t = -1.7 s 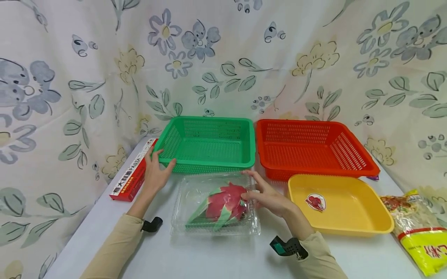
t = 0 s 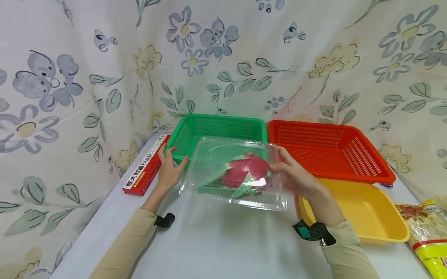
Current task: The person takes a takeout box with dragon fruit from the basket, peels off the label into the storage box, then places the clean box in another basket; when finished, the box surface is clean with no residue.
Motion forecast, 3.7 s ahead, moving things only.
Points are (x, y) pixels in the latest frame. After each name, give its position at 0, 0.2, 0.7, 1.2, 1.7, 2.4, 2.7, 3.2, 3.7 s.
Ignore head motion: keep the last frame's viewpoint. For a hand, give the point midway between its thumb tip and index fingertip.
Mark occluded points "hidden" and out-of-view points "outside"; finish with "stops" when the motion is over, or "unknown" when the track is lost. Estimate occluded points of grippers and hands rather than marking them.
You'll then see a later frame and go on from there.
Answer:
clear plastic takeout box with dragon fruit: (235, 173) (235, 158) (229, 139) (223, 133) (220, 141) (216, 146) stops
right hand: (270, 157) (271, 144) (263, 120) (249, 116) (243, 128) (239, 138) (239, 134) (244, 127) (251, 129)

